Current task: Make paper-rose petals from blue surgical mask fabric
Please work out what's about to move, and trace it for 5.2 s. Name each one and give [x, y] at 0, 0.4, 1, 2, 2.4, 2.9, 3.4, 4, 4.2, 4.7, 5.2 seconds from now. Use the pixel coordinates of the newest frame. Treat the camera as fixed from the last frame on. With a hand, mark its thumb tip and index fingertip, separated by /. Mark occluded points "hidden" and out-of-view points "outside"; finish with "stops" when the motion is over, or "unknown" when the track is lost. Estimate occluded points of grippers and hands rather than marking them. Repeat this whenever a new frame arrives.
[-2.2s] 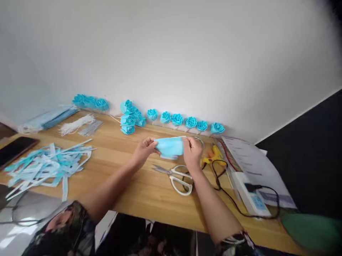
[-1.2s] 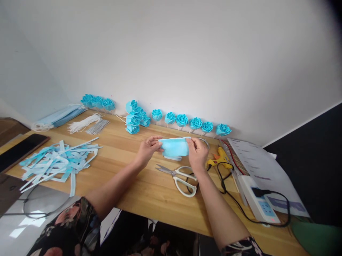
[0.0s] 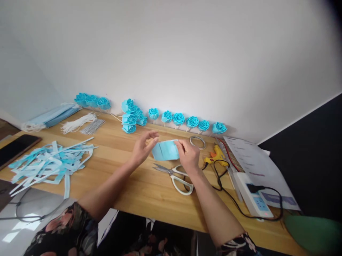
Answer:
blue mask fabric piece: [166, 150] [163, 157] [162, 147] [161, 149] [162, 154] [164, 160] [171, 148] [173, 147] [173, 147] [175, 152] [165, 157]
left hand: [158, 139]/[158, 134] [167, 150]/[165, 151] [158, 140]/[158, 143] [158, 140]/[158, 144] [164, 145]/[162, 148] [168, 150]/[166, 153] [163, 142]/[159, 146] [163, 143]/[159, 145] [163, 143]/[160, 145] [165, 153]/[164, 154] [167, 151]/[168, 141]
right hand: [176, 142]/[175, 145] [166, 148]/[166, 148] [161, 152]/[165, 157] [168, 144]/[167, 147] [177, 139]/[173, 143] [171, 143]/[172, 149] [185, 137]/[184, 143] [185, 137]/[184, 142] [185, 137]/[185, 142] [185, 137]/[183, 143] [169, 148]/[169, 150]

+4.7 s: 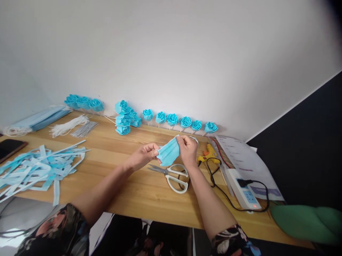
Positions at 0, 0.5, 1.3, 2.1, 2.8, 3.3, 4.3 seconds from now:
blue mask fabric piece: [169, 151] [159, 157] [150, 141] [153, 147] [157, 156] [158, 162] [166, 146]
left hand: [159, 152]/[158, 154] [161, 150]/[162, 141] [145, 133]/[147, 136] [148, 138]/[148, 142] [158, 145]/[157, 149] [163, 149]/[159, 154] [155, 143]/[151, 144]
right hand: [178, 136]/[177, 142] [163, 148]/[163, 150] [154, 154]/[157, 157] [162, 143]/[161, 150] [163, 144]/[164, 150] [162, 145]/[164, 150] [181, 135]/[179, 139]

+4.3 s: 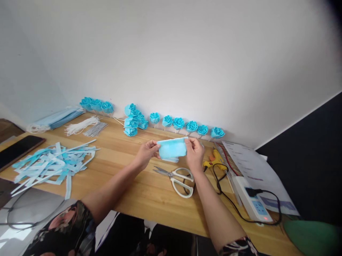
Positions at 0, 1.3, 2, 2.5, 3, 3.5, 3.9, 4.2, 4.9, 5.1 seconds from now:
blue mask fabric piece: [172, 149] [174, 148] [177, 141] [168, 138] [170, 152] [170, 161] stops
left hand: [162, 145]/[158, 146] [161, 143]/[161, 146] [176, 135]/[174, 137] [163, 131]/[163, 133] [170, 144]/[169, 145] [179, 151]/[172, 157] stops
right hand: [187, 139]/[185, 143] [185, 140]/[184, 143] [174, 145]/[171, 142] [164, 152]/[167, 157] [173, 144]/[173, 150] [174, 145]/[175, 149] stops

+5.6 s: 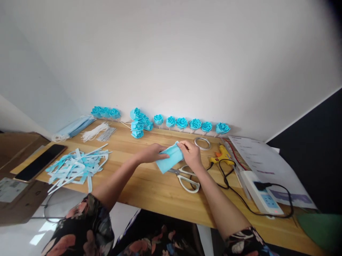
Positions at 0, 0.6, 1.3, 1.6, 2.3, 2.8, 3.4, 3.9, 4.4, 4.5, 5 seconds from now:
blue mask fabric piece: [169, 159] [157, 184] stops
blue fabric rose on a stick: [136, 114] [136, 114] [135, 112] [125, 98] [165, 139] [167, 145] [163, 145] [163, 144] [162, 144] [162, 144] [164, 145]
left hand: [169, 157]/[163, 159] [125, 120]/[127, 120] [129, 118]/[129, 118] [124, 110]/[126, 109] [147, 147]/[150, 149] [154, 145]/[155, 141] [156, 137]/[153, 149] [155, 139]/[158, 144] [159, 145]/[158, 141] [159, 146]/[156, 139] [162, 149]/[159, 141]
right hand: [178, 143]/[177, 147] [157, 170]/[156, 169] [157, 171]/[159, 171] [156, 172]/[154, 164] [172, 150]/[171, 138] [170, 151]/[166, 152] [166, 155]/[163, 155] [167, 154]/[164, 154] [166, 155]/[164, 155] [166, 154]/[165, 154] [167, 152]/[166, 152]

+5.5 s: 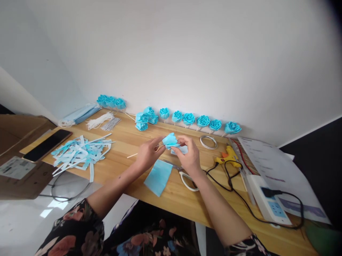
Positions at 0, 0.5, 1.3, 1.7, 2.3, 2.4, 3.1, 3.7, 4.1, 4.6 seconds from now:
blue fabric rose on a stick: [170, 141] [172, 142] [175, 140] [175, 140] [172, 140] [172, 141] [170, 137] [179, 145] [167, 129] [139, 100]
left hand: [164, 146]/[166, 138] [164, 147]/[168, 136] [169, 144]/[172, 135] [170, 145]/[172, 136] [168, 145]/[167, 134] [168, 145]/[168, 135] [163, 139]/[160, 129] [168, 145]/[169, 135] [155, 133]/[157, 135] [133, 103]/[135, 104]
right hand: [173, 146]/[177, 137] [173, 146]/[175, 138] [175, 144]/[177, 135] [177, 143]/[178, 134] [174, 145]/[176, 133] [174, 145]/[175, 135] [174, 147]/[187, 127] [170, 150]/[179, 133] [172, 148]/[183, 127] [175, 144]/[174, 134]

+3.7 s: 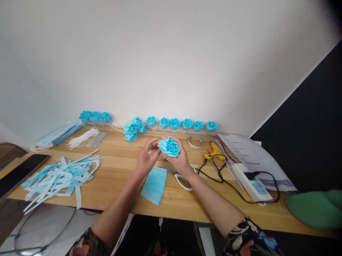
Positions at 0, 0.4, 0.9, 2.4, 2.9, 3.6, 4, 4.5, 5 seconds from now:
blue fabric rose on a stick: [169, 147] [156, 135] [126, 112] [127, 109] [154, 140] [163, 142] [164, 143] [157, 139] [165, 151]
left hand: [160, 150]/[159, 140] [145, 140]/[147, 141] [120, 115]/[121, 117] [122, 114]/[124, 115] [142, 134]/[145, 135] [159, 146]/[156, 144] [160, 145]/[159, 149] [152, 134]/[147, 138] [160, 146]/[163, 148]
right hand: [162, 154]/[167, 136] [164, 152]/[170, 131] [166, 147]/[163, 139] [170, 143]/[168, 137] [171, 143]/[168, 136] [166, 147]/[168, 136] [167, 146]/[168, 137] [169, 146]/[174, 127] [160, 161]/[168, 132]

